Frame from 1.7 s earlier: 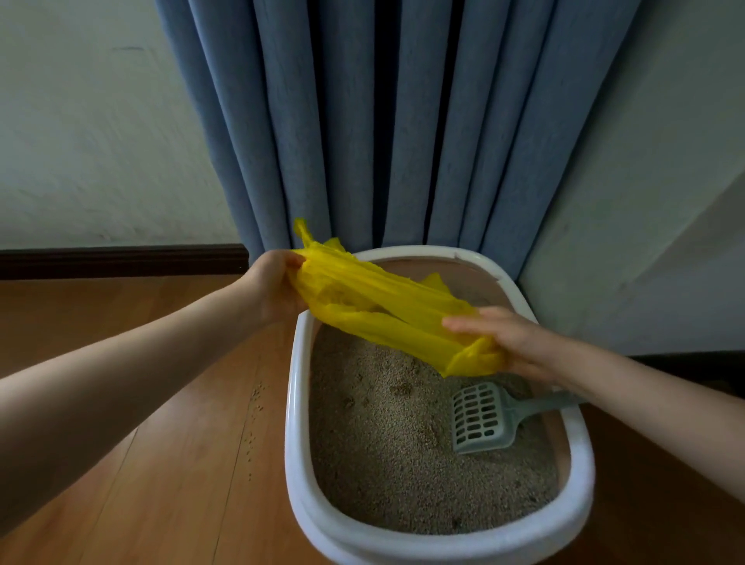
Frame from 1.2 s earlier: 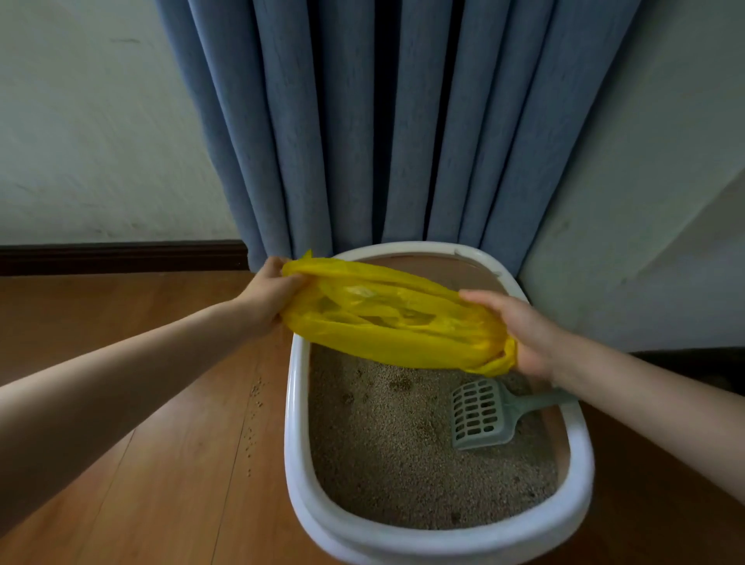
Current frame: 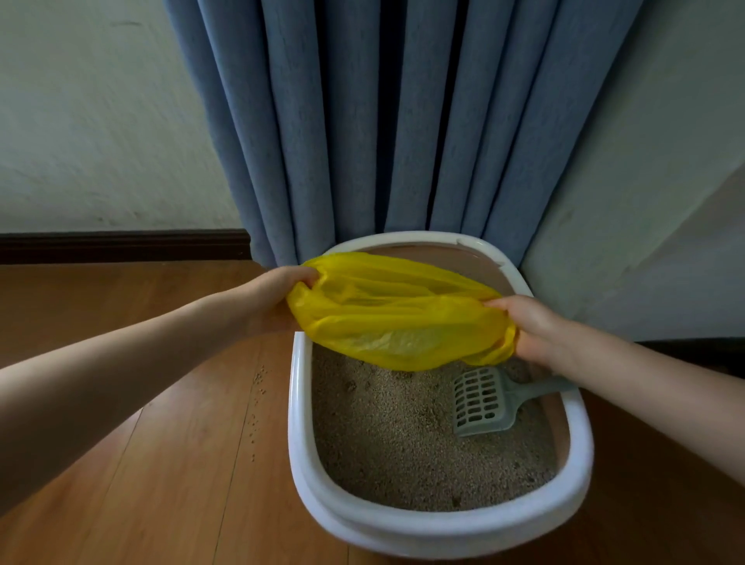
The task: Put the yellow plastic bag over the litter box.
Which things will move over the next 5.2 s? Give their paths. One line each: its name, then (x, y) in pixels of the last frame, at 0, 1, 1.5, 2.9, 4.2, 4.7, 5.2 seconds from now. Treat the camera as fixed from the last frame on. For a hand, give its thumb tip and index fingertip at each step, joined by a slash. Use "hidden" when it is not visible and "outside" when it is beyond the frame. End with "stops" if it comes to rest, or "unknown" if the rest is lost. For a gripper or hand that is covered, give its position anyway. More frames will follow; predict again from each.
yellow plastic bag: (402, 312) (400, 316) (398, 314) (197, 310) outside outside outside
left hand: (323, 285)/(327, 284) (326, 287)/(345, 287) (333, 317)/(346, 281) (140, 364)/(120, 324) outside/(304, 552) outside/(323, 562) outside/(347, 553)
right hand: (477, 308)/(463, 308) (447, 322)/(438, 296) (446, 345)/(449, 283) (255, 315)/(246, 264) outside outside/(499, 562) outside/(491, 557)

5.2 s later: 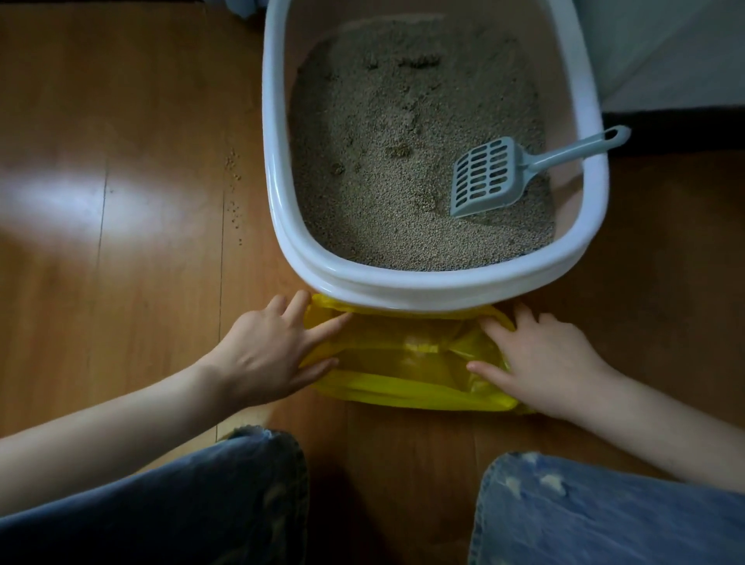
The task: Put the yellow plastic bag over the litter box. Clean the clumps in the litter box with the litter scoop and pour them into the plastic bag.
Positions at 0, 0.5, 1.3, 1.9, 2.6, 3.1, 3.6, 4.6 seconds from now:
yellow plastic bag: (411, 355) (413, 361) (402, 358) (287, 251) stops
light blue slotted litter scoop: (503, 174) (503, 174) (503, 174) (503, 174) (502, 79) (403, 59) outside (333, 96)
left hand: (337, 355)/(342, 311) (361, 365)/(374, 340) (352, 351)/(375, 332) (351, 178)/(357, 168) (327, 170)/(355, 129) (322, 167)/(353, 127) (303, 141)/(260, 59) (320, 238)/(300, 226)
right hand: (466, 359)/(473, 313) (452, 397)/(426, 330) (438, 363)/(418, 321) (514, 159)/(480, 114) (535, 57)/(550, 59) (413, 55)/(413, 77) outside (364, 65)/(344, 59)

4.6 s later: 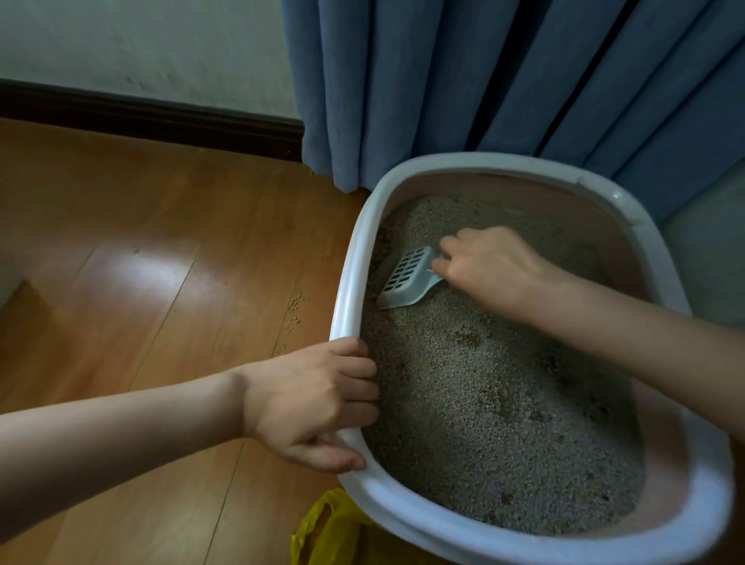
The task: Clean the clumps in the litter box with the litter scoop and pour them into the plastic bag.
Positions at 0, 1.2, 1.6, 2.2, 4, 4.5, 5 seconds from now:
light blue slotted litter scoop: (412, 276) (482, 317) (511, 340) (549, 236) (520, 279) (566, 330) (618, 390)
left hand: (376, 450)/(354, 418) (366, 461)/(361, 415) (365, 462)/(360, 416) (359, 452)/(365, 418) (361, 459)/(361, 412) (348, 448)/(359, 401) (360, 461)/(358, 412)
right hand: (451, 265)/(431, 252) (528, 308)/(509, 301) (573, 332)/(550, 331) (583, 237)/(586, 248) (570, 289)/(582, 290) unknown

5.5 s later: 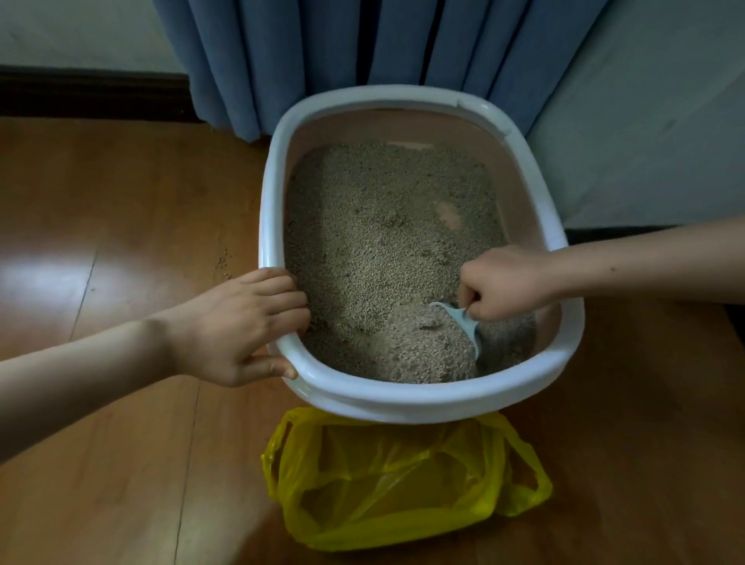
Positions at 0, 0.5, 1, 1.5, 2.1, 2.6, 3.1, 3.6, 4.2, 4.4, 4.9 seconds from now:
light blue slotted litter scoop: (449, 332) (410, 320) (460, 320) (385, 335) (350, 249) (497, 244) (474, 234) (403, 252) (402, 247) (416, 251) (389, 227)
left hand: (307, 362)/(298, 330) (304, 361)/(296, 325) (305, 359)/(296, 325) (304, 360)/(295, 322) (303, 360)/(294, 327) (302, 349)/(298, 328) (310, 321)/(295, 315) (315, 318)/(300, 316) (319, 331)/(284, 328) (331, 320)/(297, 326) (312, 337)/(288, 336)
right hand: (469, 310)/(493, 308) (443, 315)/(440, 327) (482, 296)/(486, 299) (393, 331)/(419, 343) (396, 277)/(384, 281) (532, 224)/(550, 234) (496, 206)/(510, 210) (415, 246)/(424, 264) (446, 247)/(438, 246) (460, 254)/(451, 258) (428, 226)/(425, 242)

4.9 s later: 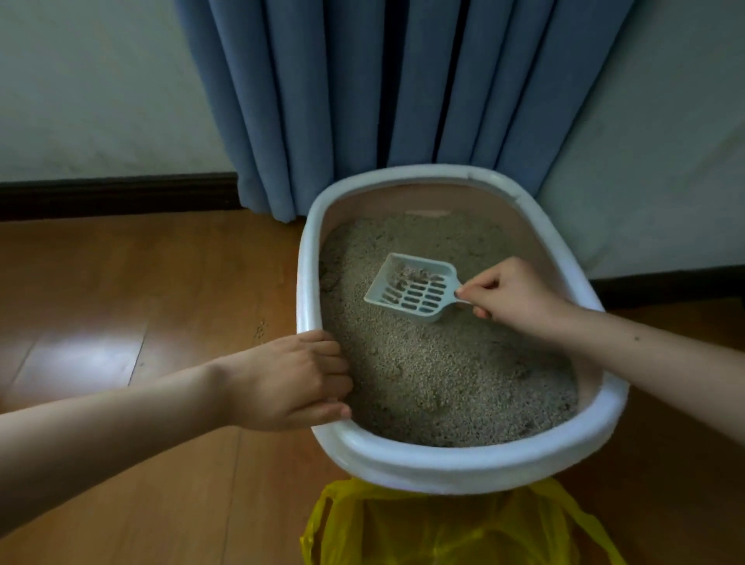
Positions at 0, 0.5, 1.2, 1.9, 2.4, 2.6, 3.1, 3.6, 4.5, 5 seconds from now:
light blue slotted litter scoop: (419, 288) (436, 297) (467, 343) (496, 558) outside outside (578, 534) (536, 314) (507, 367) (415, 397)
left hand: (355, 400)/(330, 399) (350, 431)/(339, 413) (357, 438)/(354, 424) outside/(391, 527) outside/(390, 523) outside/(393, 521) outside/(410, 546) (382, 454)/(371, 422) (357, 434)/(340, 407) (357, 433)/(340, 408)
right hand: (457, 285)/(455, 299) (476, 305)/(480, 335) (523, 350)/(512, 357) (542, 546)/outside (544, 515)/(577, 546) (557, 519)/(587, 552) (619, 488)/(694, 532) (573, 291)/(577, 302) (522, 350)/(548, 364) (421, 392)/(419, 398)

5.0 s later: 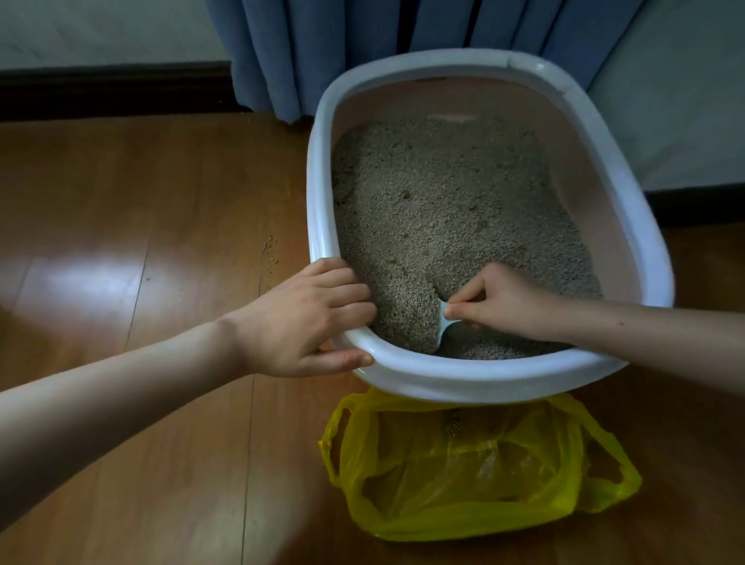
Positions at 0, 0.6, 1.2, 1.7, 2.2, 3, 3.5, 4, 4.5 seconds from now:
light blue slotted litter scoop: (434, 315) (439, 256) (482, 283) (494, 287) (495, 288) (502, 444) (505, 474) (502, 454) (533, 299)
right hand: (441, 309)/(439, 315) (482, 256)/(478, 265) (536, 281)/(531, 286) (546, 295)/(541, 303) (546, 281)/(542, 289) (587, 432)/(563, 431) (555, 463)/(587, 498) (562, 464)/(558, 499) (614, 303)/(613, 342)

